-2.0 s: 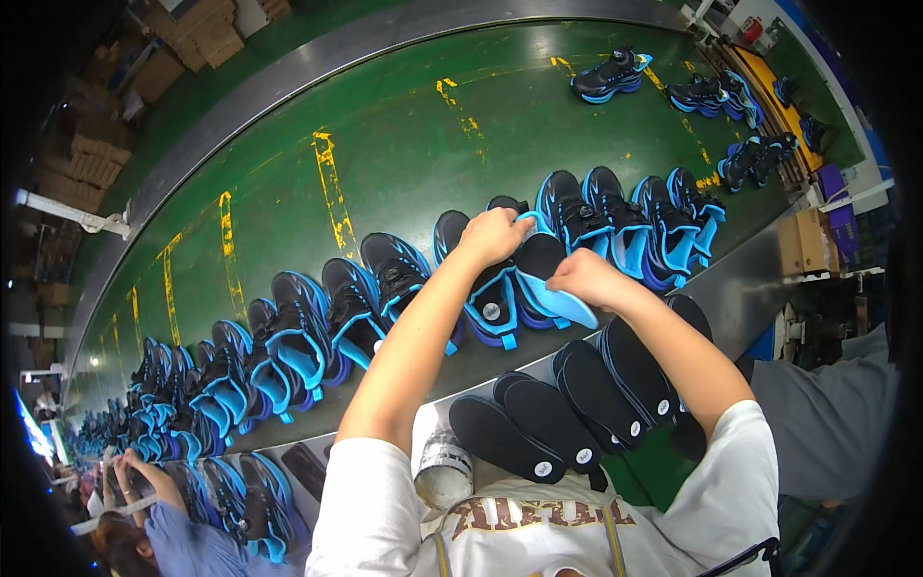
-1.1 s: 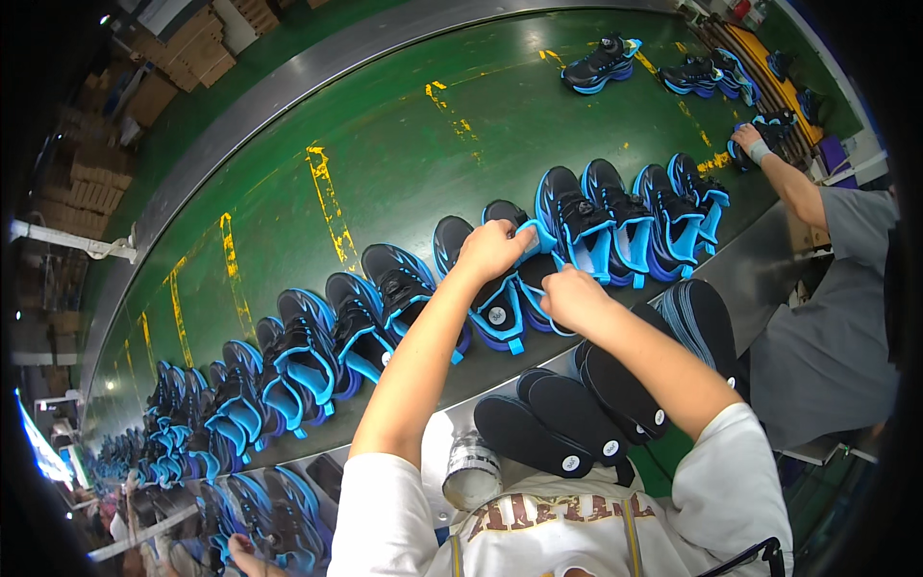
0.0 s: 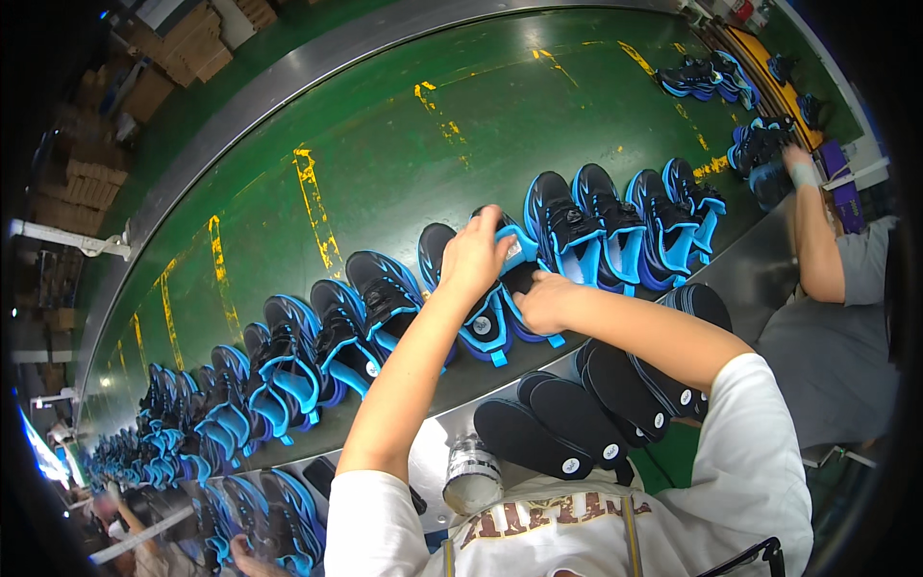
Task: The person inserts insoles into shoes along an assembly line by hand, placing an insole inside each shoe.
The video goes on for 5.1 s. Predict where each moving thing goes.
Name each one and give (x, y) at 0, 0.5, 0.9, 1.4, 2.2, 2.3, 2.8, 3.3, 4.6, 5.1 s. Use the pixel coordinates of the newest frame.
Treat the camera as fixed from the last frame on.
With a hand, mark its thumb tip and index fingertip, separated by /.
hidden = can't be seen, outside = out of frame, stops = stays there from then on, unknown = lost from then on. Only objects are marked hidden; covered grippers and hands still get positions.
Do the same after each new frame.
black insole with blue underside: hidden hidden hidden hidden hidden hidden (600, 394) (666, 260) (592, 249) (590, 260)
black and blue sneaker: (562, 231) (562, 231) (562, 231) (562, 231) (561, 229) (566, 229) (582, 244) (579, 246) stops
black and blue sneaker: (609, 225) (609, 225) (609, 225) (609, 225) (613, 231) (623, 223) (621, 210) stops
left hand: (513, 238)/(496, 221) (516, 278)/(512, 255) (498, 262)/(497, 254) (503, 267)/(499, 259) (585, 299)/(572, 286) (588, 292)/(583, 280) (604, 240)/(581, 218) (587, 215)/(564, 225) (588, 207)/(559, 230) (577, 210)/(555, 235)
right hand: (522, 319)/(535, 314) (553, 357)/(559, 349) (591, 318)/(601, 289) (669, 253)/(689, 228) (634, 303)/(639, 282) (648, 271)/(655, 250) (586, 458)/(595, 421) (682, 326)/(692, 290) (589, 261)/(591, 259) (591, 271)/(591, 271)

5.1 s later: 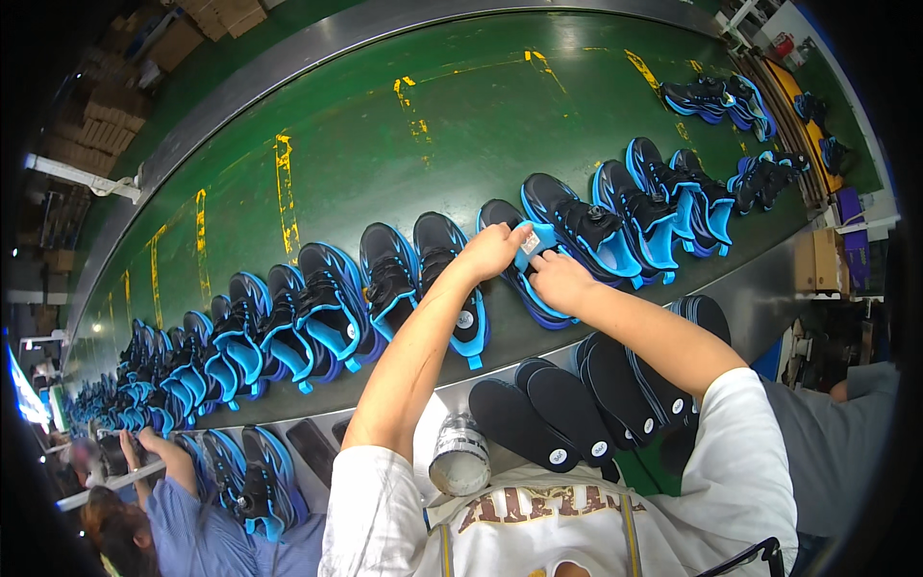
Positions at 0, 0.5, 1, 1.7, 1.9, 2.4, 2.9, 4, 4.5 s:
black insole with blue underside: (466, 313) (466, 313) (466, 313) (466, 313) (466, 313) (466, 313) (466, 313) (539, 286) (637, 270)
black insole with blue underside: (542, 277) (548, 286) (551, 278) (648, 234) stops
black and blue sneaker: (451, 283) (451, 283) (451, 283) (451, 283) (451, 283) (451, 283) (451, 283) (529, 257) (589, 220)
black and blue sneaker: (525, 265) (532, 268) (526, 260) (524, 254) (524, 254) (524, 254) (524, 254) (621, 224) (634, 216)
black and blue sneaker: (391, 280) (391, 280) (391, 280) (391, 280) (391, 280) (391, 280) (391, 280) (476, 266) (541, 230)
black and blue sneaker: (337, 301) (337, 301) (337, 301) (337, 301) (337, 301) (337, 301) (337, 301) (415, 269) (479, 240)
black and blue sneaker: (290, 325) (290, 325) (290, 325) (290, 325) (290, 325) (290, 325) (290, 325) (373, 297) (438, 281)
left hand: (529, 225)/(507, 246) (538, 234)/(516, 247) (537, 262)/(531, 240) (521, 251)/(508, 262) (501, 424)/(488, 421) (522, 459)/(517, 437) (539, 456)/(532, 424) (432, 294)/(421, 298) (593, 294)/(598, 269)
right hand: (541, 289)/(543, 289) (567, 309)/(551, 293) (546, 326)/(561, 310) (561, 316)/(564, 289) (597, 373)/(601, 340) (603, 423)/(613, 391) (607, 343)/(607, 309) (649, 271)/(659, 255) (676, 288)/(675, 260)

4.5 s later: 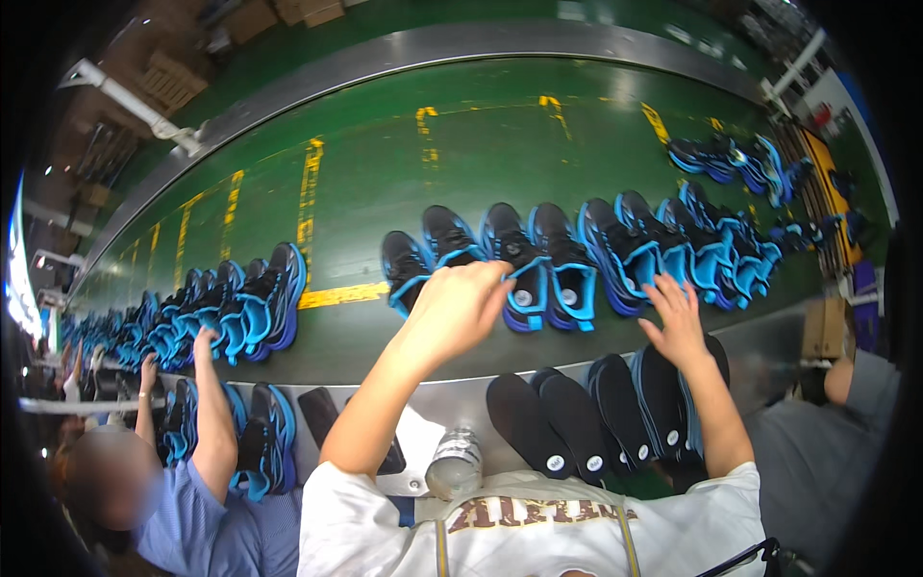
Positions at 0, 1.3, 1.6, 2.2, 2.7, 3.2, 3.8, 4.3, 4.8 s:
black insole with blue underside: hidden hidden (573, 411) (705, 309) (685, 273) (652, 254) (639, 264) (637, 272) (651, 263)
left hand: (523, 304)/(532, 283) (654, 236)/(654, 202) (662, 230)/(649, 214) (658, 217)/(637, 210) (654, 209)/(635, 215) (651, 210)/(636, 218) (650, 212)/(634, 217) (650, 224)/(657, 206) (642, 230)/(641, 211)
right hand: (643, 326)/(643, 298) (617, 439)/(633, 424) (578, 456)/(594, 433) (702, 346)/(725, 321) (686, 271)/(688, 281) (650, 264)/(657, 258) (638, 255)/(638, 255) (639, 268)/(632, 264) (643, 293)/(641, 275)

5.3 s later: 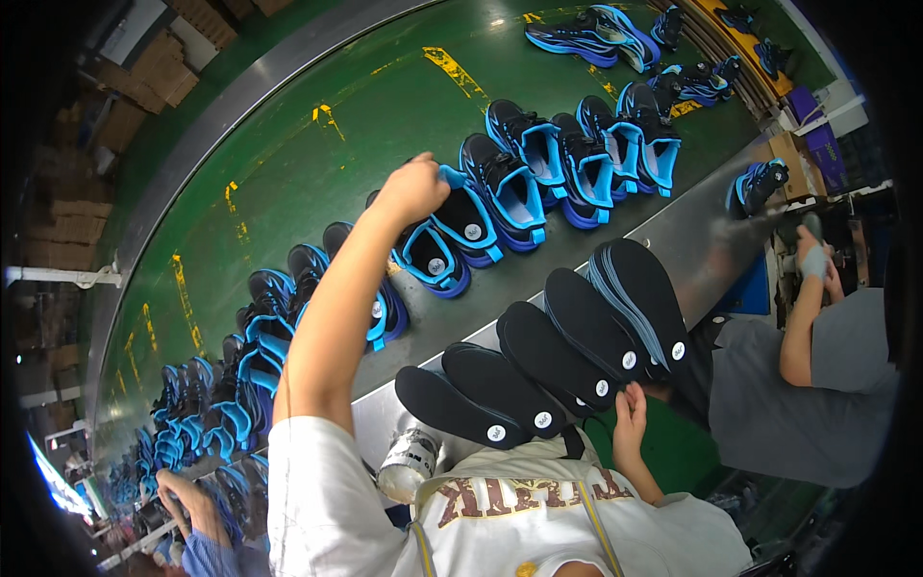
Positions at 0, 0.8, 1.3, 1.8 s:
black and blue sneaker: (456, 211) (468, 233) hidden hidden
stack of black insoles: (555, 356) (568, 351) (604, 367) outside
left hand: (439, 186)/(427, 186) (433, 451)/(425, 444) (427, 415)/(415, 414) (712, 478)/(717, 472)
right hand: (616, 400)/(628, 385) (571, 377)/(588, 353) (611, 397)/(620, 379) (596, 575)/(597, 575)

